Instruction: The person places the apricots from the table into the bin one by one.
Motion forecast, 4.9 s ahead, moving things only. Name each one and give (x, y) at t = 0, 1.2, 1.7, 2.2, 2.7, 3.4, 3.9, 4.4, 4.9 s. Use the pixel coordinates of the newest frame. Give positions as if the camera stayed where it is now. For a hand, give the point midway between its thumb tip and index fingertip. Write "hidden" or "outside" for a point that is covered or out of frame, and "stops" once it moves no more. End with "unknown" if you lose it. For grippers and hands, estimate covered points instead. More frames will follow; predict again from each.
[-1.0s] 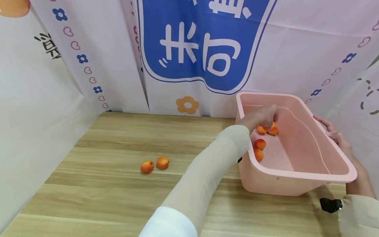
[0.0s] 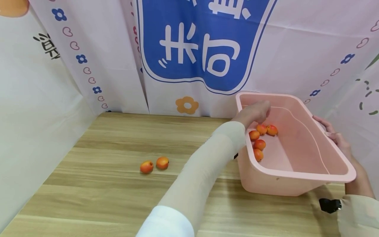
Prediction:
orange-red apricot: (162, 163) (162, 163) (162, 163) (162, 163) (162, 163) (163, 163) (163, 161) (170, 152) (183, 141)
left hand: (262, 120) (251, 113) (217, 114) (182, 133) (169, 153) (163, 164) (162, 164) (170, 152) (181, 141)

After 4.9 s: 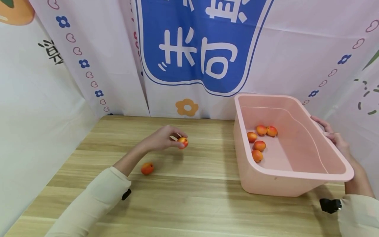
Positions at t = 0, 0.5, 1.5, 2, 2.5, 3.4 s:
orange-red apricot: (182, 142) (201, 129) (247, 113) (265, 119) (280, 123) (280, 132)
left hand: (181, 143) (199, 129) (244, 112) (263, 118) (278, 123) (279, 131)

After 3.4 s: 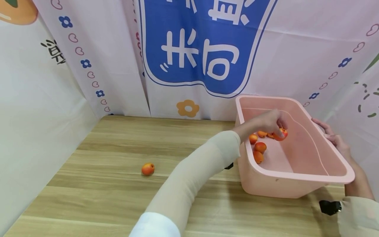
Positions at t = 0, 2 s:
orange-red apricot: (281, 134) (268, 163)

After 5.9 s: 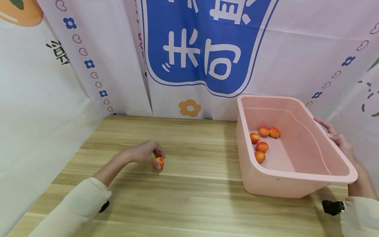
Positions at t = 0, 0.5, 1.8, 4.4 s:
orange-red apricot: (158, 163) (183, 147) (253, 119) (287, 143)
left hand: (157, 164) (181, 148) (251, 119) (288, 144)

